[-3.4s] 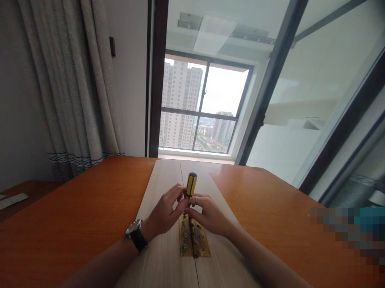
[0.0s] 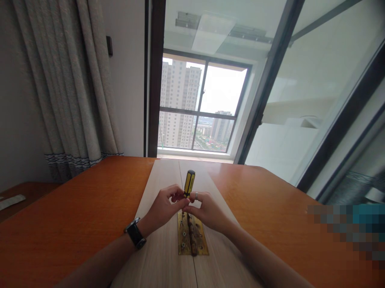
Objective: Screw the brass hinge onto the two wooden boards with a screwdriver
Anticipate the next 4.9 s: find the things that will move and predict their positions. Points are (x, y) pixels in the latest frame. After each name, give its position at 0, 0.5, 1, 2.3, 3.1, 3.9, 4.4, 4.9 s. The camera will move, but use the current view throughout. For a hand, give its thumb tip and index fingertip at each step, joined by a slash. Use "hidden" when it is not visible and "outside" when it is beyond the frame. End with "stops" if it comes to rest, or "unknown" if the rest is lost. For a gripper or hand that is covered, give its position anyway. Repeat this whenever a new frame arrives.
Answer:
yellow and black screwdriver: (188, 190) (186, 185) (187, 185) (197, 175) (200, 174) (202, 175) stops
small metal screw: (183, 214) (183, 214) (183, 214) (184, 214) (186, 215) (187, 215) (187, 216) (191, 216)
left hand: (188, 200)/(184, 203) (185, 192)/(185, 199) (185, 191)/(185, 199) (181, 211)/(188, 203) (181, 214)/(191, 212) (181, 217)/(188, 219) (183, 218)/(189, 220) (186, 218)/(186, 217)
right hand: (181, 208)/(186, 211) (184, 206)/(182, 211) (183, 205)/(183, 211) (188, 193)/(185, 197) (190, 192)/(188, 194) stops

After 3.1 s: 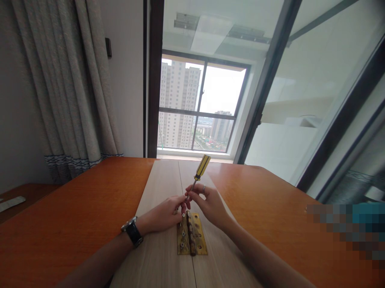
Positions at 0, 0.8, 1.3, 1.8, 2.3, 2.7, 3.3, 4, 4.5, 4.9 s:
yellow and black screwdriver: (199, 174) (200, 175) (202, 174) (202, 174) (204, 174) (206, 173) (211, 169) (212, 169) (194, 179) (192, 187)
small metal screw: (183, 214) (185, 215) (185, 215) (189, 216) (208, 223) (208, 223) (217, 225) hidden hidden hidden
left hand: (181, 214)/(190, 212) (180, 218)/(187, 219) (182, 218)/(188, 220) (185, 218)/(185, 217) (191, 218)/(193, 217) (197, 228)/(201, 221) (207, 221)/(209, 224) (173, 188)/(173, 189) (175, 194)/(176, 195) (176, 197)/(178, 200)
right hand: (189, 192)/(187, 194) (190, 192)/(187, 193) (190, 190)/(188, 193) (190, 191)/(188, 192) (191, 189)/(188, 191) (193, 187)/(191, 188) (199, 182)/(197, 182) (200, 181)/(197, 182) (187, 198)/(185, 202) (182, 211)/(183, 216)

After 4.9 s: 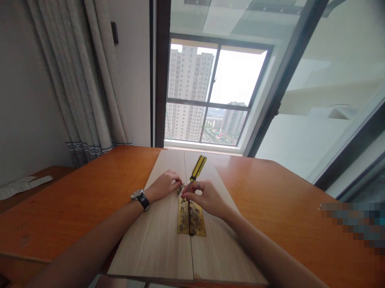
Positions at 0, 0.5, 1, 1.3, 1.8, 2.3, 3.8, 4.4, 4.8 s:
yellow and black screwdriver: (195, 174) (192, 174) (191, 175) (190, 176) (190, 178) (187, 178) (185, 176) (186, 178) (188, 179)
left hand: (179, 183)/(182, 187) (180, 184)/(182, 187) (181, 185)/(183, 188) (181, 184)/(183, 186) (183, 173)/(194, 177) (185, 177)/(193, 179) (186, 181)/(194, 188) (191, 188)/(192, 189) (195, 191)/(194, 191)
right hand: (183, 195)/(184, 200) (182, 196)/(185, 201) (181, 197)/(183, 200) (180, 198)/(183, 201) (182, 198)/(181, 203) (180, 200)/(180, 206) (179, 198)/(176, 203) (189, 186)/(187, 179) (193, 189)/(191, 169)

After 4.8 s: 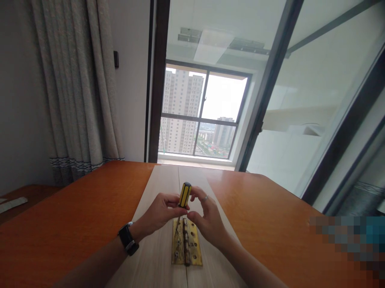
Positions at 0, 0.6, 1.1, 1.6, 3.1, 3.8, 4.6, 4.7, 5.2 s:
left hand: (190, 214)/(189, 213) (192, 215)/(194, 206) (185, 204)/(195, 212) (184, 208)/(192, 210) (191, 214)/(192, 214) (184, 205)/(190, 210) (189, 210)/(190, 216) (189, 210)/(190, 217) (187, 208)/(192, 218)
right hand: (189, 212)/(186, 190) (183, 205)/(186, 204) (188, 201)/(181, 198) (183, 211)/(177, 196) (182, 209)/(182, 204) (184, 201)/(177, 194) (185, 204)/(184, 198) (185, 203)/(185, 200) (185, 201)/(181, 197)

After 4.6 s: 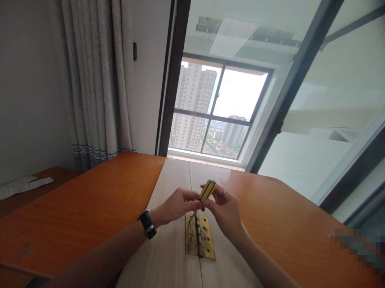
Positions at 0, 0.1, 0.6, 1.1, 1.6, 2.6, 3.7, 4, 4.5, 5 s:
yellow and black screwdriver: (205, 195) (204, 196) (203, 195) (205, 194) (204, 193) (202, 196) (205, 195) (204, 194) (202, 190) (194, 185)
left hand: (206, 205)/(204, 210) (206, 205)/(205, 212) (205, 202)/(207, 213) (208, 203)/(203, 213) (206, 200)/(207, 209) (203, 200)/(205, 214) (202, 197)/(207, 216) (204, 198)/(208, 210) (203, 194)/(206, 209) (199, 189)/(201, 179)
right hand: (201, 198)/(200, 193) (201, 198)/(201, 194) (202, 195)/(197, 191) (199, 198)/(198, 189) (203, 193)/(196, 190) (200, 197)/(196, 191) (203, 195)/(202, 193) (205, 192)/(199, 189) (203, 190)/(196, 184) (201, 189)/(201, 179)

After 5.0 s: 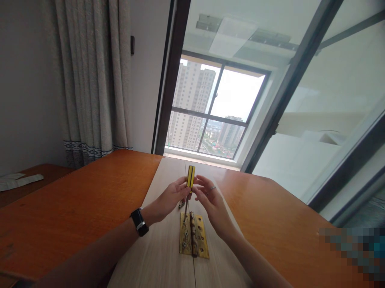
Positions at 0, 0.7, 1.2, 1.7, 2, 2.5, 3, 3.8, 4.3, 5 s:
yellow and black screwdriver: (189, 184) (184, 185) (183, 186) (185, 188) (186, 189) (187, 191) (190, 193) (191, 192) (189, 190) (189, 188)
left hand: (195, 188)/(197, 179) (184, 177)/(185, 166) (187, 178)/(188, 169) (188, 179)/(194, 176) (186, 178)/(195, 178) (191, 185)/(191, 181) (198, 189)/(189, 185) (192, 183)/(201, 183) (194, 186)/(192, 185) (189, 180)/(199, 180)
right hand: (197, 189)/(197, 178) (186, 200)/(183, 191) (182, 206)/(176, 204) (184, 207)/(179, 215) (184, 208)/(181, 218) (183, 208)/(178, 214) (185, 204)/(183, 207) (188, 198)/(185, 213) (186, 200)/(181, 207) (185, 203)/(184, 212)

